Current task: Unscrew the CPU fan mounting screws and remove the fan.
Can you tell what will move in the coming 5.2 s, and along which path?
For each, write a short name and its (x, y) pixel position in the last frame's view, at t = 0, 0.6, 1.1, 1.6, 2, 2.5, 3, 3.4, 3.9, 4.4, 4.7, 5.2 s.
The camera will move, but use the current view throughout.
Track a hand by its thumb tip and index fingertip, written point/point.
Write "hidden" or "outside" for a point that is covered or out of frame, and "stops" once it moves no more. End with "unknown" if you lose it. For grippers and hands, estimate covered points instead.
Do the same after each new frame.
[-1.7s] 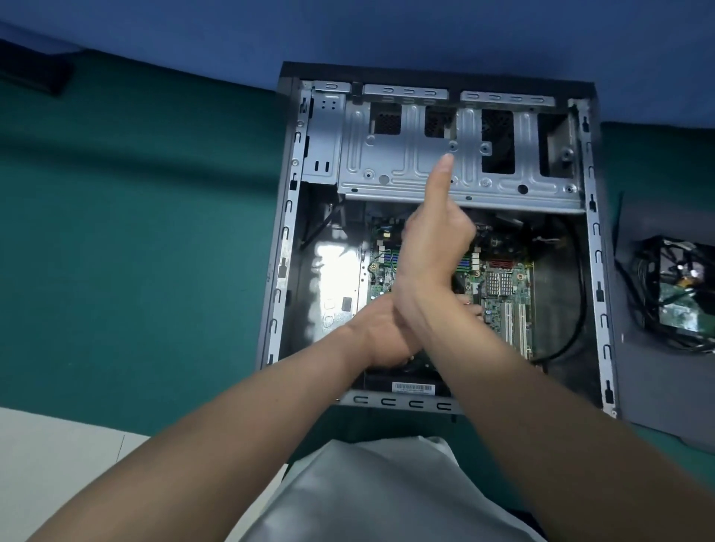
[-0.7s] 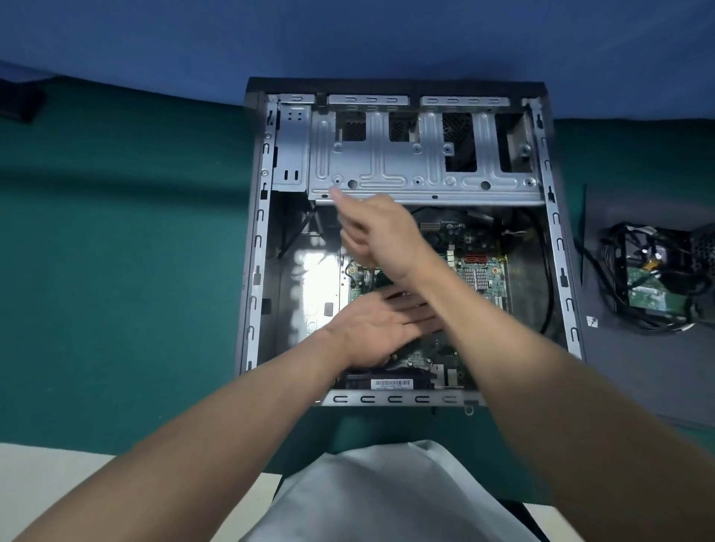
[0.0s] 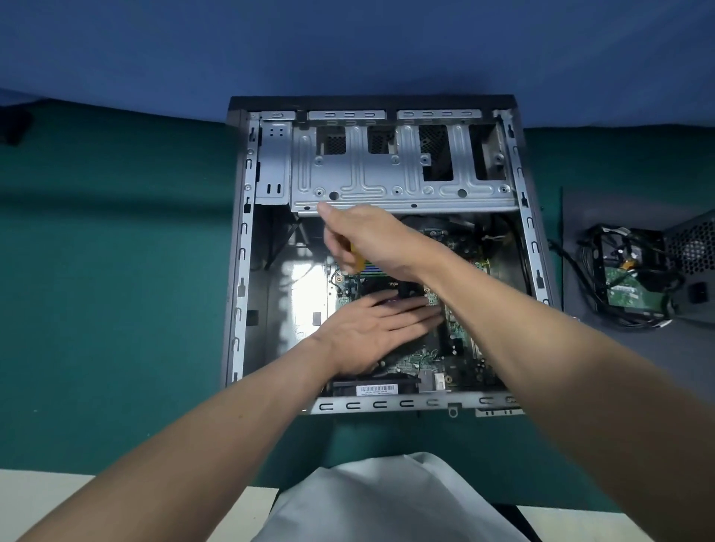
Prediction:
left hand: (388, 337)/(435, 310) (395, 334)/(439, 312) (383, 337)/(400, 317) (395, 328)/(434, 306) (399, 326)/(433, 304) (394, 331)/(428, 315) (394, 335)/(434, 314) (387, 331)/(436, 309) (391, 329)/(439, 309) (386, 325)/(437, 305) (391, 324)/(439, 308) (390, 327)/(436, 318)
right hand: (321, 201)/(341, 251) (328, 180)/(344, 235) (286, 213)/(331, 264) (320, 200)/(339, 256) (360, 188)/(361, 229) (348, 173)/(342, 227) (315, 207)/(343, 250) (363, 251)/(364, 263) (365, 249)/(369, 259) (365, 255)/(376, 265) (346, 271)/(370, 266) (351, 273)/(357, 280)

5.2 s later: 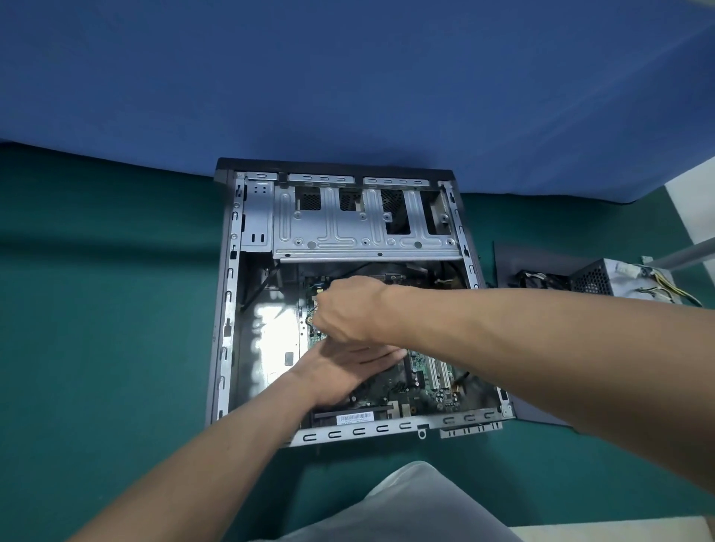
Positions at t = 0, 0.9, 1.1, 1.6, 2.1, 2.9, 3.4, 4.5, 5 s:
yellow-handled screwdriver: hidden hidden (379, 291) (391, 322) (372, 337) (363, 341) hidden (347, 301) (391, 300)
left hand: (360, 363)/(401, 352) (367, 369)/(398, 339) (363, 369)/(361, 311) (354, 384)/(345, 314) (329, 385)/(349, 310) (327, 389)/(347, 310) (327, 388)/(341, 322) (354, 378)/(346, 325) (356, 376)/(350, 306)
right hand: (329, 312)/(335, 318) (350, 303)/(355, 309) (373, 289)/(380, 288) (376, 316)/(388, 322) (360, 335)/(369, 340) (348, 340)/(356, 343) (340, 350)/(355, 367) (334, 326)/(340, 350) (402, 296)/(408, 319)

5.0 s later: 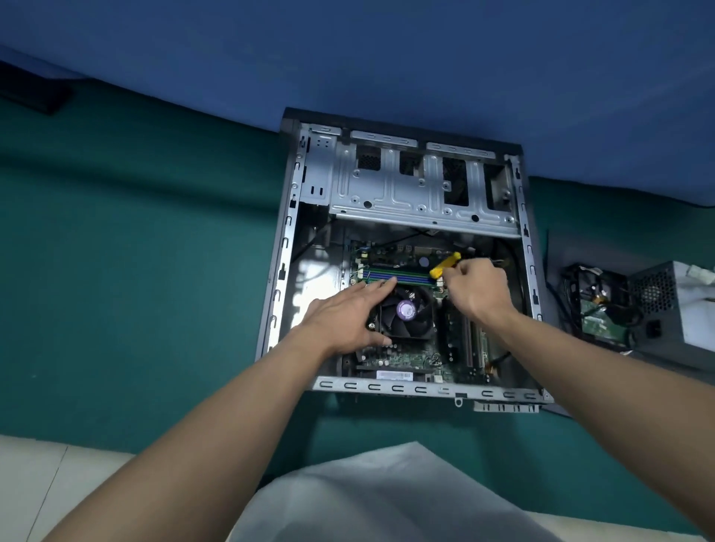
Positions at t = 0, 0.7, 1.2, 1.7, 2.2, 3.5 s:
yellow-handled screwdriver: (439, 270) (450, 255) (448, 269) (410, 305) (406, 307) hidden
right hand: (450, 268)/(455, 291) (449, 261)/(448, 271) (461, 264)/(457, 268) (408, 295)/(410, 297) (399, 294)/(410, 299) (385, 316)/(399, 317)

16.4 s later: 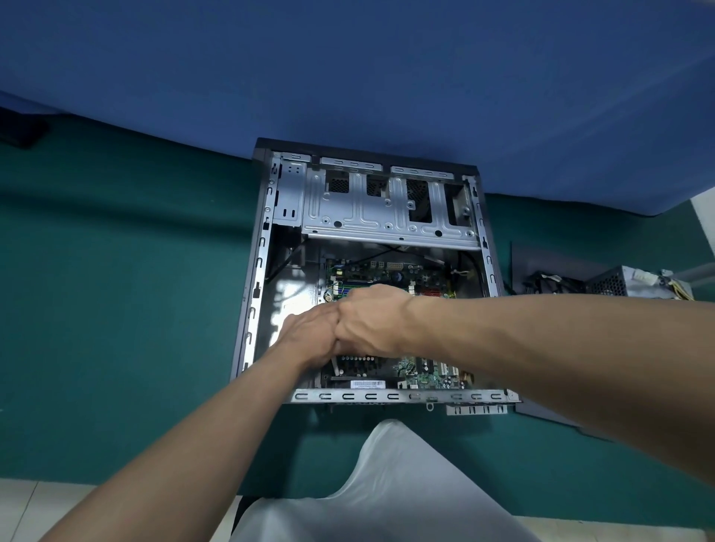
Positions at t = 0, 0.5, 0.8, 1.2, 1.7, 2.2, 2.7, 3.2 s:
yellow-handled screwdriver: hidden hidden hidden (399, 295) (370, 314) (386, 316) (332, 296) (327, 295)
left hand: (344, 334)/(341, 309) (357, 337)/(350, 327) (356, 341)/(352, 315) (349, 353)/(352, 281) (318, 334)/(323, 321) (306, 336)/(325, 320) (310, 340)/(322, 317) (305, 343)/(319, 321)

